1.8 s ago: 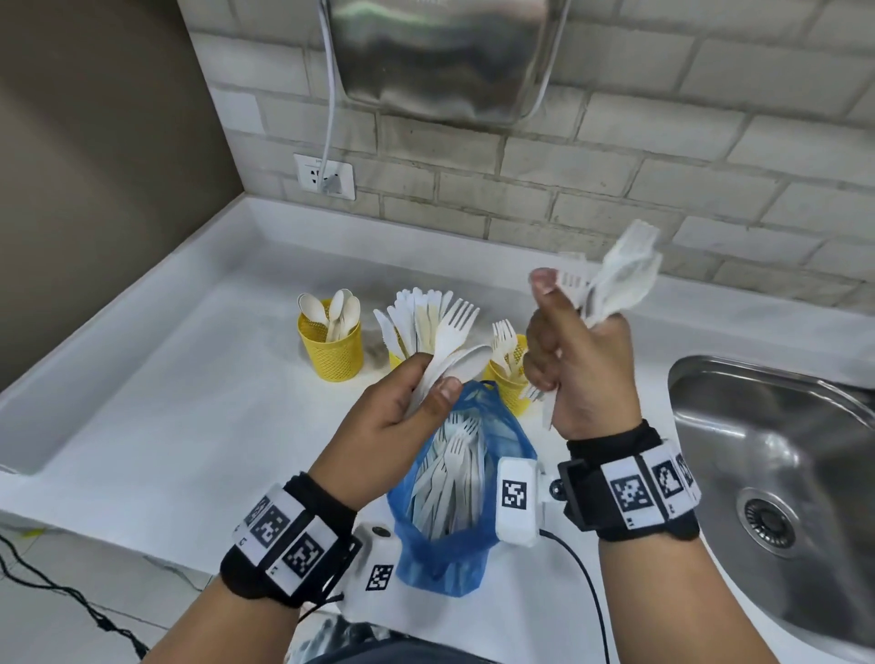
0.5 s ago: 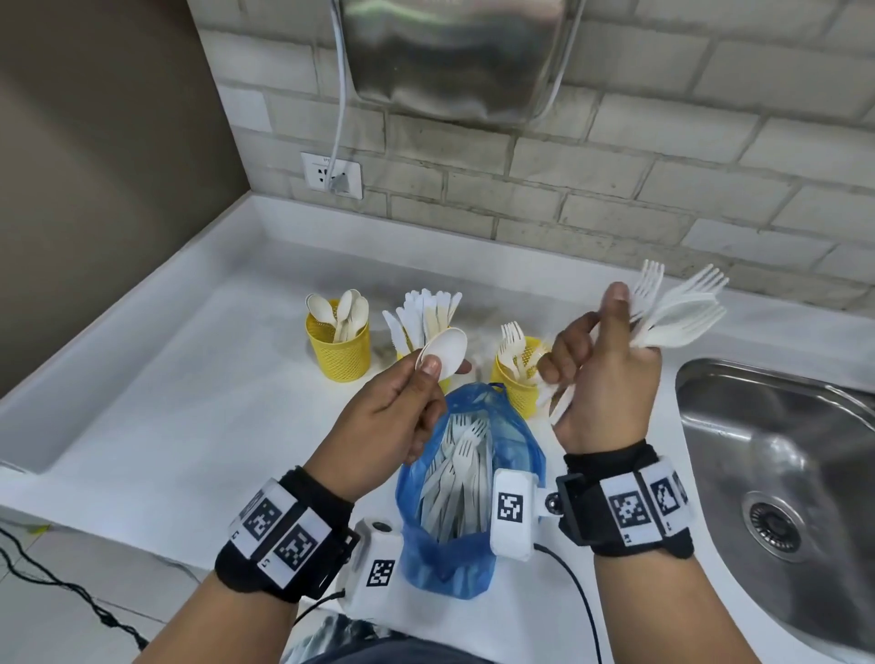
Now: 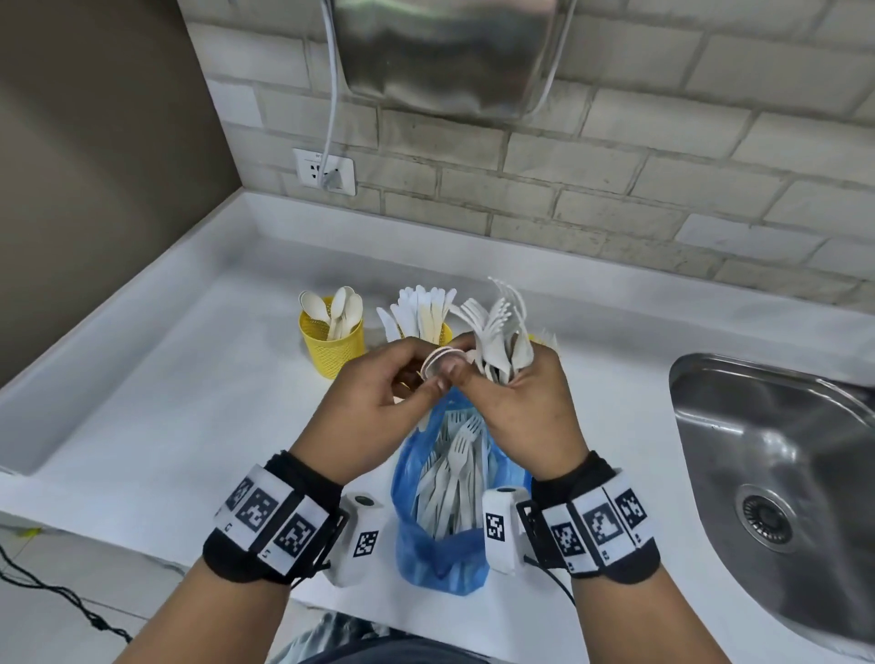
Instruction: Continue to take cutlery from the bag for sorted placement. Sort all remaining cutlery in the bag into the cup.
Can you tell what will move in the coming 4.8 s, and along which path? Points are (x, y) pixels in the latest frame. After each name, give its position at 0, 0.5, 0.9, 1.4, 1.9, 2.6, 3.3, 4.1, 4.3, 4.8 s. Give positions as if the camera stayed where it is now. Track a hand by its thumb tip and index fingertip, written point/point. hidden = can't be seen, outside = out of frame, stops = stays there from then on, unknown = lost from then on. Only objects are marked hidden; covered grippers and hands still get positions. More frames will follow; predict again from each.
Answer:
bunch of white plastic forks: (498, 345) (617, 326) (585, 324) (584, 318) (619, 306) (537, 337) (512, 342) (517, 350) stops
few white plastic spoons: (440, 364) (330, 299) (324, 280) (345, 314) stops
blue plastic bag: (448, 496) (448, 496) (448, 496) (448, 496) (448, 496) (448, 496) (448, 496) (448, 496) (448, 496) (462, 482)
left hand: (443, 377)/(450, 363) (341, 298)/(328, 289) (333, 275)/(314, 265) (355, 340)/(338, 285) (476, 349)/(482, 333) (494, 386)/(502, 367) (494, 384)/(503, 363) (416, 362)/(423, 353) (464, 404)/(469, 392) (447, 515)/(443, 516)
right hand: (452, 359)/(450, 355) (576, 294)/(562, 329) (538, 302)/(539, 334) (542, 298)/(553, 337) (595, 278)/(587, 286) (504, 322)/(541, 295) (524, 328)/(527, 309) (520, 371)/(553, 324) (539, 363)/(564, 320) (468, 484)/(470, 500)

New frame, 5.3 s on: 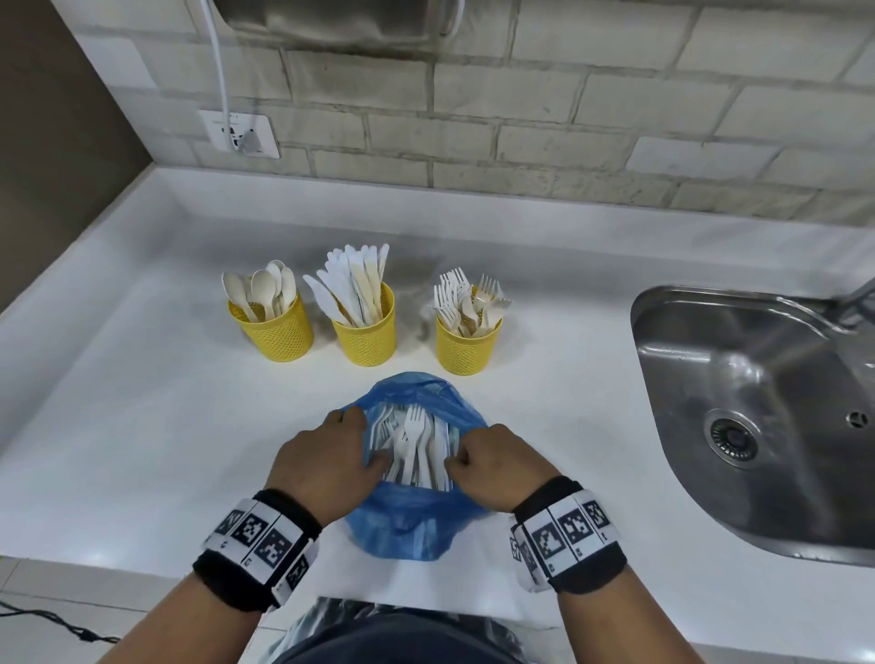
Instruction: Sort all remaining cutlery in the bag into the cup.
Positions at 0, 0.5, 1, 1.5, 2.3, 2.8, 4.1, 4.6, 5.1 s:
blue plastic bag: (413, 465) (375, 472) stops
bunch of mixed white plastic cutlery: (413, 446) (417, 434) (406, 434) (404, 431) (399, 434) (394, 434) (397, 433) (397, 430) (391, 417)
left hand: (386, 448)/(363, 426) (421, 446)/(391, 411) (412, 464)/(387, 450) (419, 453)/(389, 440) (399, 452)/(381, 423) (401, 453)/(379, 420) (396, 443)/(388, 416) (420, 468)/(408, 406) (417, 446)/(413, 405)
right hand: (454, 454)/(482, 473) (430, 447)/(438, 455) (420, 455)/(432, 469) (421, 450)/(426, 445) (422, 449)/(441, 443) (425, 451)/(444, 452) (415, 451)/(427, 457) (411, 442)/(407, 455) (406, 429)/(426, 447)

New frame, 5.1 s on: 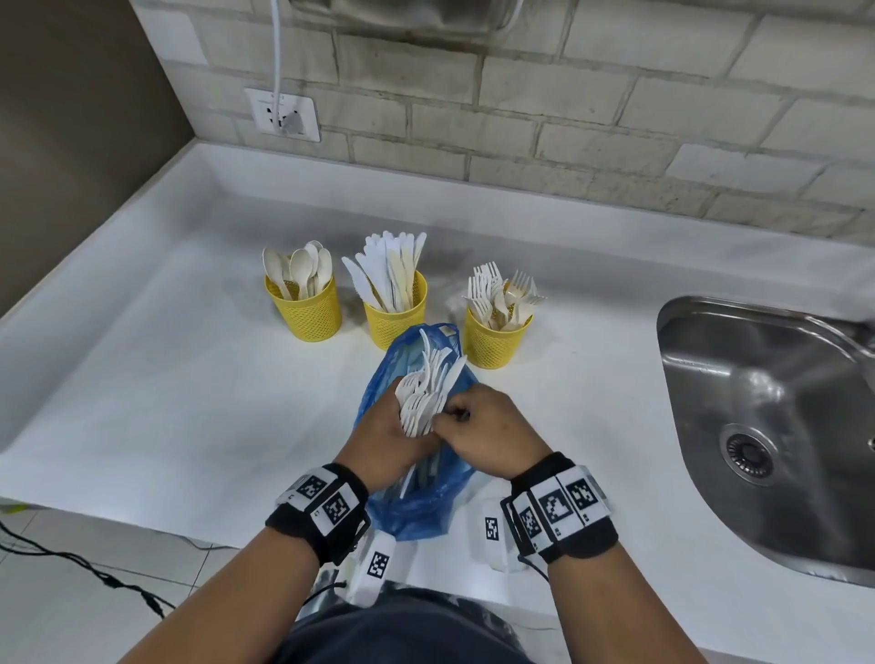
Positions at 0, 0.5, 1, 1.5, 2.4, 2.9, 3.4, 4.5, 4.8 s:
bunch of mixed white plastic cutlery: (427, 400) (422, 407) (414, 385) (423, 351) (420, 322) (424, 307) (415, 320) (418, 338) (397, 334)
left hand: (443, 432)/(442, 392) (442, 442)/(439, 387) (438, 399)/(408, 333) (452, 372)/(430, 322) (464, 337)/(459, 320) (470, 344)/(459, 319) (477, 349)/(468, 314) (460, 354)/(459, 329) (438, 349)/(434, 309)
right hand: (434, 415)/(452, 434) (433, 346)/(428, 322) (442, 344)/(455, 309) (390, 421)/(394, 382) (434, 330)/(405, 320) (426, 332)/(404, 317) (440, 320)/(403, 308) (466, 310)/(473, 304) (446, 312)/(457, 294)

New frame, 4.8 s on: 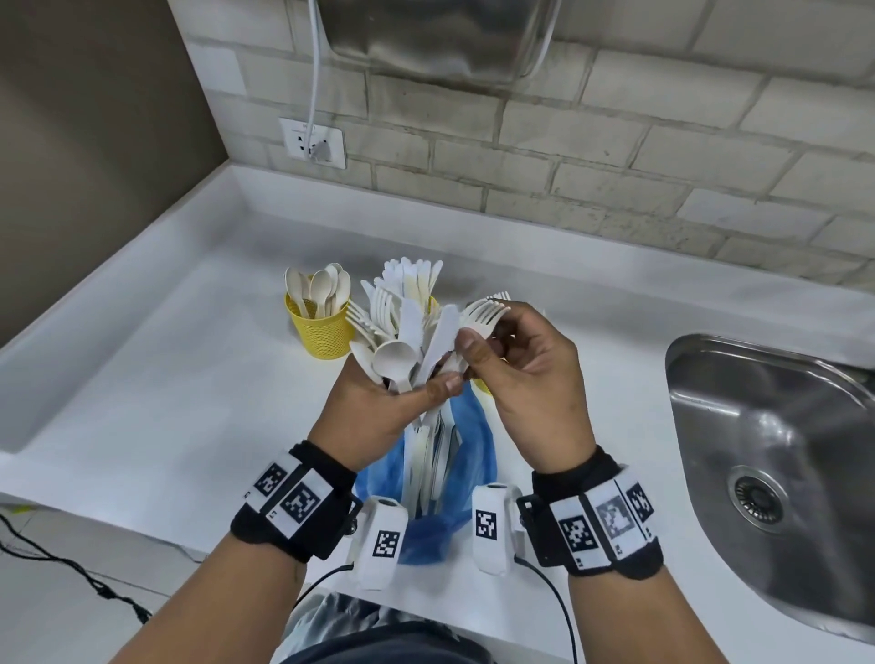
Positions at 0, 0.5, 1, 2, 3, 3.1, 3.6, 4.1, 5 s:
bunch of mixed white plastic cutlery: (413, 359) (386, 339) (315, 312) (321, 305) (299, 302) (302, 302) (316, 316) (314, 308) (324, 313)
bunch of white plastic forks: hidden hidden (456, 294) (416, 248) (389, 235) (392, 234) (442, 263) (409, 274) (454, 247)
left hand: (451, 376)/(449, 337) (427, 349)/(422, 327) (369, 328)/(365, 310) (353, 326)/(347, 310) (330, 321)/(335, 333) (331, 319)/(343, 327) (340, 349)/(348, 347) (345, 340)/(348, 339) (351, 344)/(342, 328)
right hand: (462, 340)/(473, 324) (444, 331)/(446, 329) (463, 273)/(446, 292) (386, 246)/(379, 260) (371, 240)/(370, 261) (378, 240)/(374, 260) (437, 246)/(432, 254) (409, 248)/(382, 292) (458, 223)/(436, 245)

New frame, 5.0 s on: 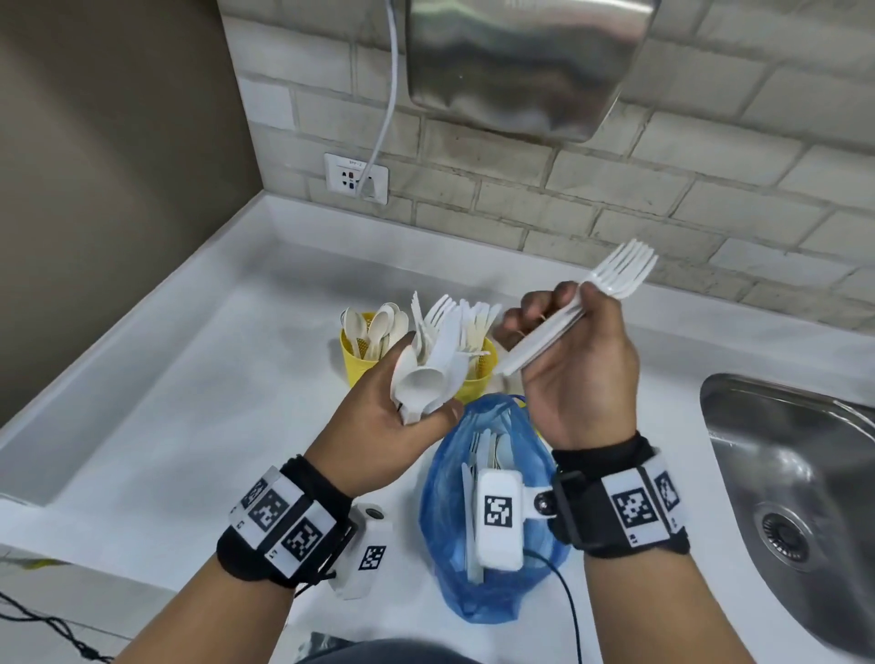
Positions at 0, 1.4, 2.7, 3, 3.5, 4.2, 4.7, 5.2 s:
bunch of mixed white plastic cutlery: (429, 370) (463, 370) (457, 362) (457, 365) (438, 369) (457, 364) (456, 372) (449, 368)
bunch of white plastic forks: (574, 309) (552, 292) (543, 269) (562, 269) (649, 273) (560, 303) (524, 348) (522, 330)
left hand: (455, 401)/(452, 386) (473, 415)/(484, 396) (441, 393)/(431, 347) (436, 395)/(431, 361) (436, 383)/(431, 373) (474, 390)/(465, 395) (487, 397)/(482, 417) (489, 386)/(475, 411)
right hand: (575, 285)/(558, 308) (485, 306)/(511, 305) (511, 278)/(506, 275) (518, 278)/(542, 318) (612, 261)/(615, 273) (505, 311)/(520, 286) (486, 351)/(470, 355) (500, 313)/(477, 349)

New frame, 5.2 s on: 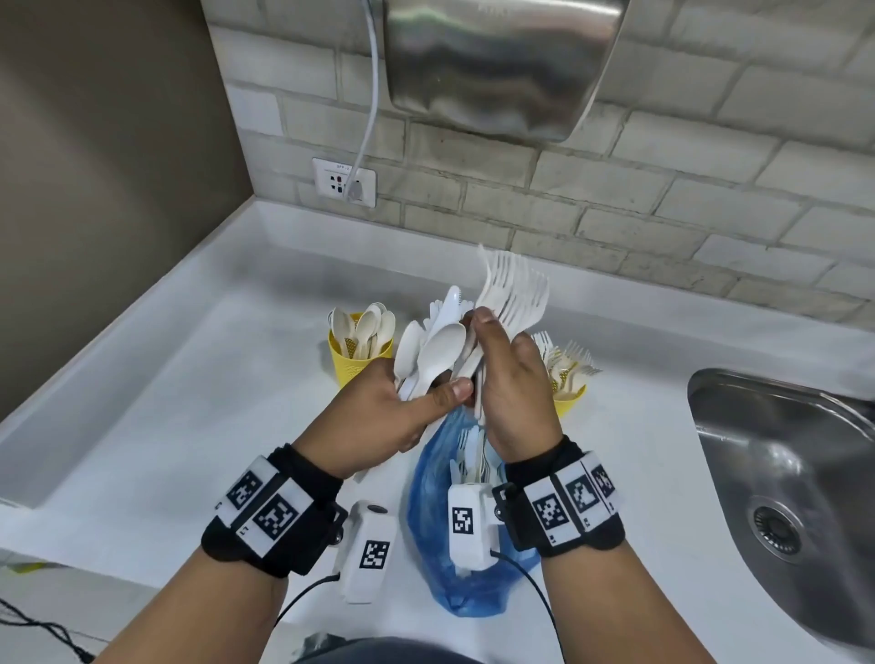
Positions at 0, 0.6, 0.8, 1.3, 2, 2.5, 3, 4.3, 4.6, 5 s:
bunch of mixed white plastic cutlery: (427, 361) (387, 382) (388, 384) (415, 358) (385, 368) (386, 350) (347, 303) (400, 346) (413, 348) (413, 352)
bunch of white plastic forks: (498, 323) (497, 335) (507, 345) (515, 328) (544, 312) (541, 338) (453, 398) (620, 345) (584, 346) (568, 357)
left hand: (466, 378)/(452, 403) (430, 378)/(464, 376) (433, 387)/(463, 381) (447, 380)/(451, 370) (431, 375)/(458, 398) (427, 343)/(451, 367) (415, 291)/(396, 334) (439, 347)/(426, 384) (455, 354)/(443, 391) (456, 360)/(445, 396)
right hand: (478, 308)/(454, 342) (429, 335)/(451, 346) (441, 330)/(457, 363) (455, 343)/(455, 333) (487, 309)/(468, 300) (508, 302)/(502, 326) (407, 390)/(401, 390) (582, 318)/(580, 336) (544, 332)/(551, 341) (549, 343)/(606, 314)

